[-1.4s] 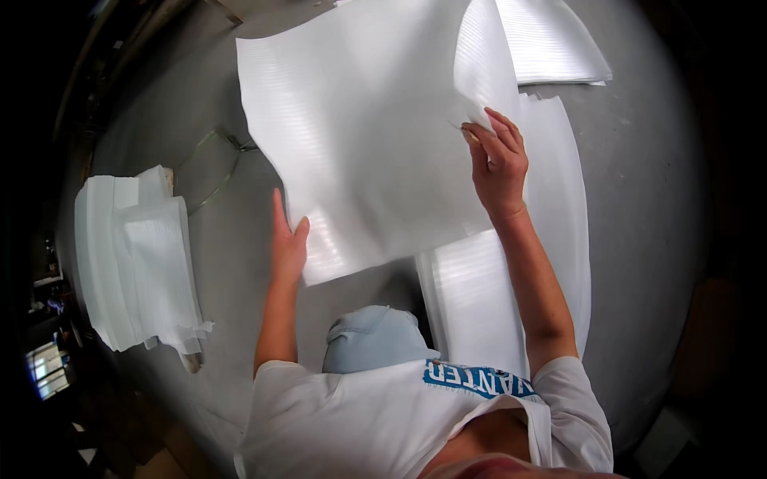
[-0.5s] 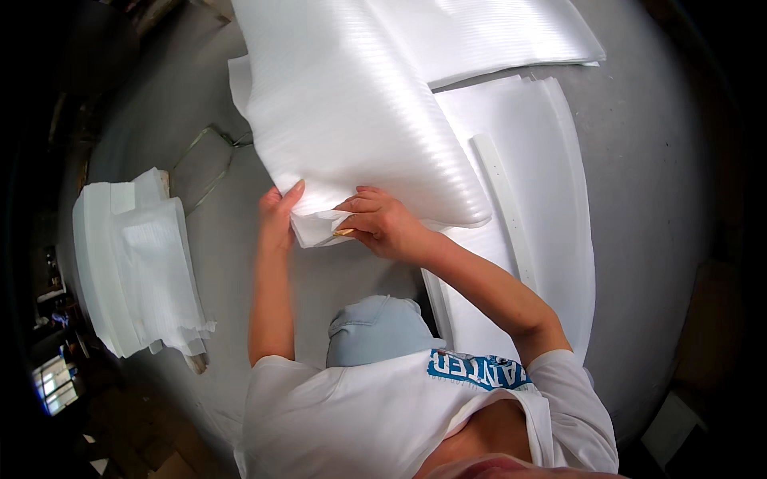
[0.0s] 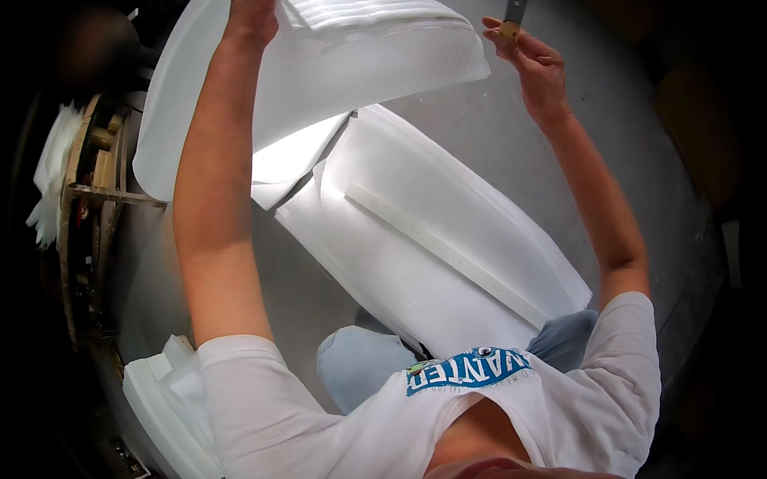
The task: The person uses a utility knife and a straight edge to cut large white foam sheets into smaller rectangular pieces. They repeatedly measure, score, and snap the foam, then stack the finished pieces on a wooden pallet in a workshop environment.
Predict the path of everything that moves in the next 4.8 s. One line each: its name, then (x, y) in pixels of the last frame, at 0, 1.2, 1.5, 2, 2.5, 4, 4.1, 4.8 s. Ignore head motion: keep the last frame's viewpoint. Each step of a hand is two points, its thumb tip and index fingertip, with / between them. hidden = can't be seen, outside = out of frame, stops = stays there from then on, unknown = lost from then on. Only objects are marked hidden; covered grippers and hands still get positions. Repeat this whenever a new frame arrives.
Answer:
large white foam sheet: (318, 66) (600, 197) (593, 205) (585, 207) (599, 209) (626, 216) (626, 220) (618, 235)
utility knife with yellow handle: (512, 24) (610, 178) (600, 180) (597, 168) (610, 186) (693, 223) (693, 224) (670, 234)
left hand: outside (561, 262)/(558, 258) (565, 278)/(556, 278) (555, 264)/(546, 258) (568, 238)/(561, 227) (514, 199)/(503, 178) (513, 199)/(504, 177) (455, 234)/(425, 247)
right hand: (507, 40)/(496, 29) (613, 186)/(613, 182) (605, 185)/(604, 185) (599, 174)/(599, 173) (606, 197)/(606, 194) (686, 227)/(685, 233) (686, 227)/(685, 233) (663, 232)/(660, 235)

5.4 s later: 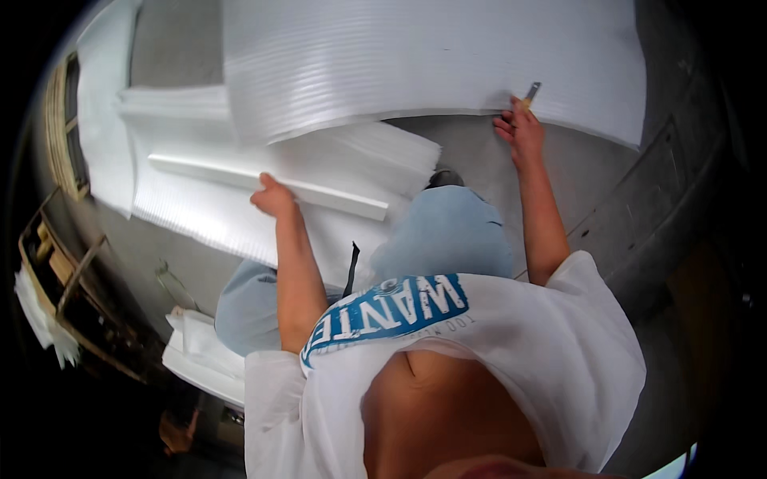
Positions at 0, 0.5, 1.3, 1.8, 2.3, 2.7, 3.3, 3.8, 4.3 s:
large white foam sheet: (425, 54) (417, 27) outside (430, 29) stops
utility knife with yellow handle: (529, 99) (516, 103) (517, 109) (596, 43) outside outside outside hidden hidden
long white straight edge: (270, 186) outside outside outside (421, 29) (410, 3) outside (456, 18) (456, 18)
left hand: (264, 172)/(265, 190) outside outside outside outside outside outside outside unknown
right hand: (518, 102)/(511, 100) (509, 103)/(501, 107) (511, 110)/(501, 111) (581, 42)/(562, 50) outside outside (542, 1)/(545, 3) unknown

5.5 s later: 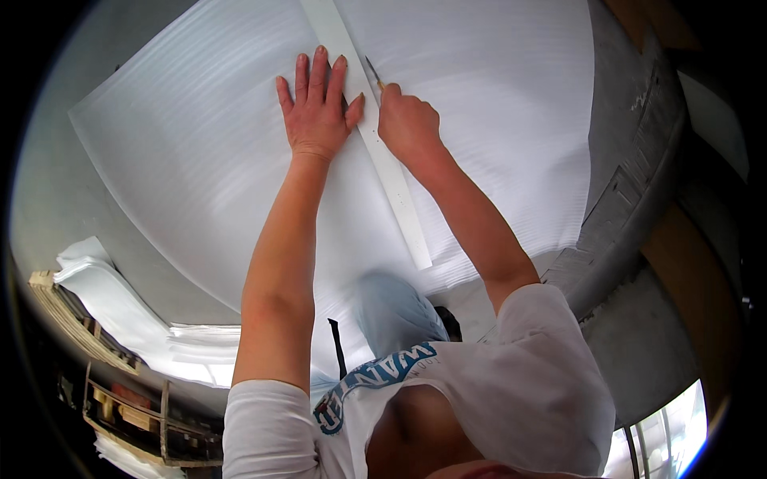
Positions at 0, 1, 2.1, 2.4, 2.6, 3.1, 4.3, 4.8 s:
large white foam sheet: (360, 126) (360, 126) (360, 126) (360, 126) (360, 126) (360, 126) (423, 42) (330, 92)
utility knife with yellow handle: (376, 77) (389, 121) (420, 207) (431, 234) (436, 256) (478, 288) (476, 294) (443, 306)
left hand: (357, 95)/(342, 61) (347, 88)/(324, 58) (410, 232)/(410, 215) (412, 235)/(408, 215) (409, 235)/(405, 215) (413, 284)/(413, 272) (423, 262)/(405, 239) (329, 318)/(323, 307)
right hand: (383, 114)/(394, 107) (394, 139)/(399, 135) (424, 215)/(426, 215) (435, 244)/(435, 239) (441, 266)/(441, 258) (471, 288)/(466, 286) (474, 284)/(463, 280) (433, 300)/(423, 295)

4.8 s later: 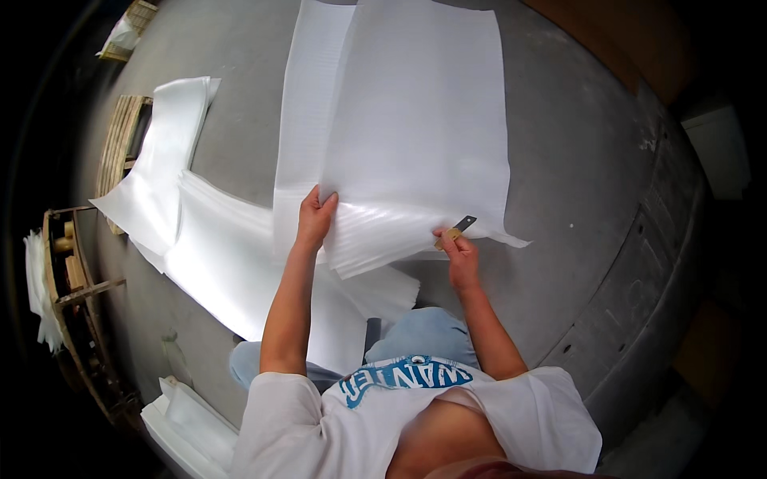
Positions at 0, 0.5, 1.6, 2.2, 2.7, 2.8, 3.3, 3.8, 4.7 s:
large white foam sheet: (417, 132) (375, 146) (355, 135) (377, 133) (380, 131) (380, 132) (392, 170) (394, 205) (407, 180)
utility knife with yellow handle: (454, 232) (451, 238) (503, 240) stops
long white straight edge: hidden hidden hidden (488, 90) (426, 94) (426, 95) (452, 153) (426, 201) (426, 201)
left hand: (336, 195)/(338, 185) (296, 196)/(279, 190) (285, 204)/(273, 185) (305, 203)/(290, 176) (308, 192)/(290, 171) (310, 194)/(294, 176) (332, 201)/(310, 195) (330, 236)/(328, 236) (343, 219)/(352, 207)
right hand: (444, 236)/(436, 233) (445, 242)/(435, 243) (440, 182)/(447, 181) (482, 195)/(503, 180) (431, 182)/(452, 167) (431, 183)/(452, 170) (450, 173)/(466, 173) (417, 250)/(419, 244) (372, 225)/(375, 215)

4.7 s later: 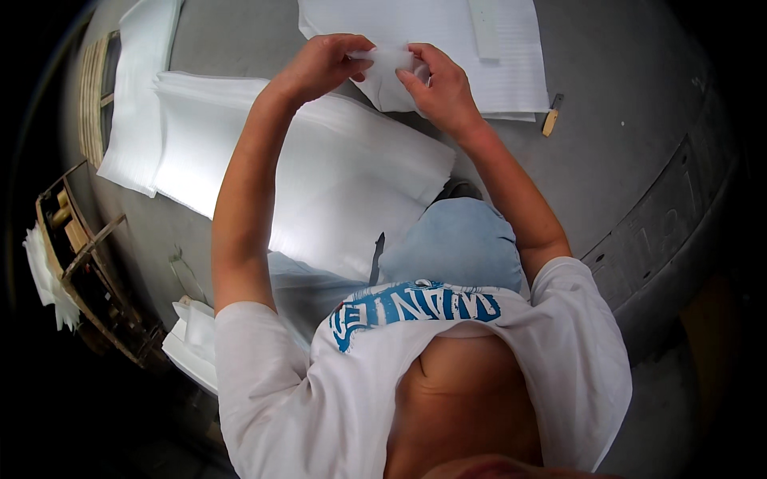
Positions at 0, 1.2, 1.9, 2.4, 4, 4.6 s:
large white foam sheet: (437, 36) outside (430, 0) (425, 29) (318, 51) (260, 7)
long white straight edge: (484, 26) outside outside (584, 28) stops
left hand: (358, 68)/(370, 54) (401, 98)/(385, 58) (325, 79)/(335, 72) (293, 117)/(316, 108) (183, 155)/(190, 149) unknown
right hand: (399, 73)/(402, 61) (482, 32)/(508, 25) (597, 50)/(612, 53) (541, 33)/(521, 39) outside unknown

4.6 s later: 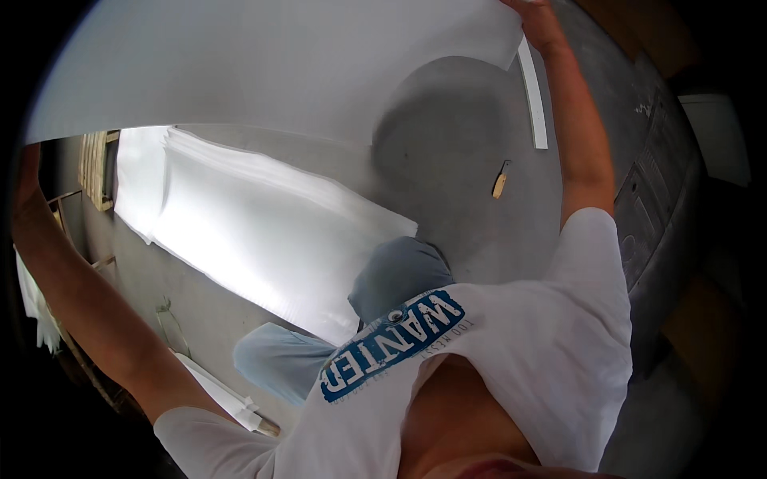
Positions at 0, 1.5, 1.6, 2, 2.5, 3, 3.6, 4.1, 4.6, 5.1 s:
large white foam sheet: (264, 60) (266, 292) (286, 278) (316, 238) (305, 221) (275, 254) (256, 241) stops
utility knife with yellow handle: (500, 181) (500, 181) (500, 181) (500, 181) (500, 181) (526, 184) (556, 112) (558, 115) (498, 56) (135, 223)
long white straight edge: (533, 90) (533, 90) (533, 90) (533, 90) (533, 90) (533, 90) (542, 78) (539, 23) outside (128, 177)
right hand: outside (262, 181)/(272, 152) (292, 183)/(300, 152) (366, 178)/(364, 165) (354, 186)/(370, 171) (524, 171)/(541, 175) (558, 131)/(559, 132) (545, 116)/(563, 115) (498, 35)/(496, 37) (177, 210)/(191, 186)

